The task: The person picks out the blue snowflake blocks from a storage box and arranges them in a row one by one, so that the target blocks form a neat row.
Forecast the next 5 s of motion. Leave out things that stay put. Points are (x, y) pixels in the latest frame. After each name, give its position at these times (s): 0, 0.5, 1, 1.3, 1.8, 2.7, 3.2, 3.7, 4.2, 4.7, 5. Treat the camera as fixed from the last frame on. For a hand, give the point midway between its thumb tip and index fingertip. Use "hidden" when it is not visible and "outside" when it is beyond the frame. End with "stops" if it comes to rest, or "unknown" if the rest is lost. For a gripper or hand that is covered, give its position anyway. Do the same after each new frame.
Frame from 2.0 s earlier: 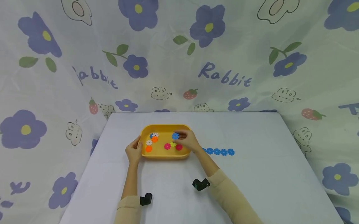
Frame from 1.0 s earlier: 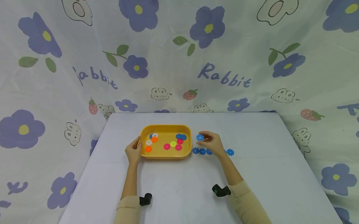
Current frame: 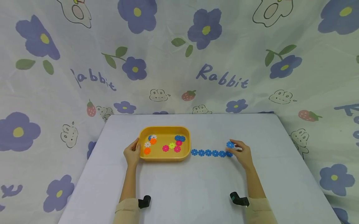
blue snowflake block: (230, 145) (239, 148) (238, 151) stops
right hand: (227, 146) (237, 149) (237, 152) (239, 152) (238, 153) (239, 152) (239, 152) (240, 153) (237, 150) (199, 136) (178, 135)

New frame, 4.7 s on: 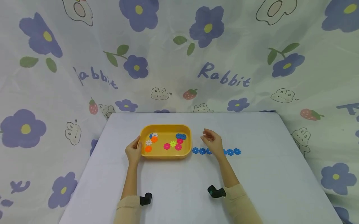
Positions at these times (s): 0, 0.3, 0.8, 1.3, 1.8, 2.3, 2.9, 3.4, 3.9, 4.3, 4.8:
blue snowflake block: (183, 136) (182, 136) (179, 136) (176, 137) (170, 139) (167, 141) (166, 142) (166, 143) (167, 136) (171, 134) (169, 137)
blue snowflake block: (179, 136) (179, 136) (179, 136) (172, 137) (167, 139) (165, 140) stops
right hand: (200, 134) (180, 134) (173, 134) (170, 135) (167, 140) (163, 143) (162, 143) (161, 144) (161, 137) (165, 134) (164, 138)

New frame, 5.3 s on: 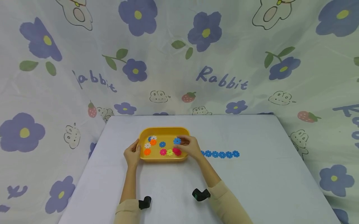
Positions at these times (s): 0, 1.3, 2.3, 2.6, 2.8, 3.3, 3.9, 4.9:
blue snowflake block: (177, 141) (236, 150) (249, 152) (247, 152) (247, 152) (245, 152) stops
right hand: (172, 143) (233, 151) (248, 154) (247, 154) (247, 154) (246, 154) stops

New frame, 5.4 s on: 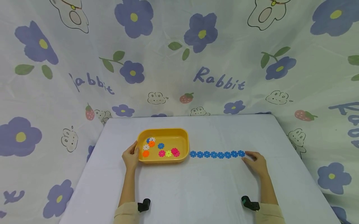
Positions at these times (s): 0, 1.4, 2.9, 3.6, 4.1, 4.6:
blue snowflake block: (161, 146) (161, 146) (161, 146) (162, 144) (166, 141) (174, 140)
right hand: (244, 156) (182, 136) (155, 147) (156, 145) (161, 143) (170, 142)

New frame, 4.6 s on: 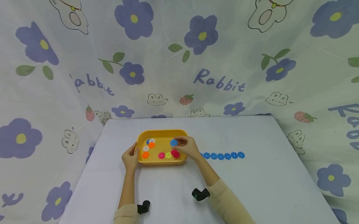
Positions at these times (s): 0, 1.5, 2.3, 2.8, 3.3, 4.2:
blue snowflake block: (174, 142) (243, 148) (253, 154) (251, 153) (249, 154) (248, 155)
right hand: (170, 144) (241, 150) (253, 156) (253, 154) stops

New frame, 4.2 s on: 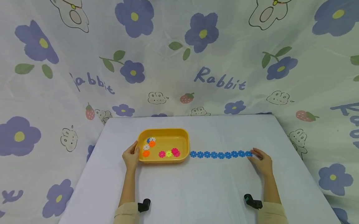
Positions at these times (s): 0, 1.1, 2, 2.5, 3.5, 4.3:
blue snowflake block: (149, 141) (149, 141) (149, 141) (149, 141) (150, 141) (155, 146)
right hand: (251, 154) (191, 139) (153, 143) (145, 147) (145, 148) (149, 149)

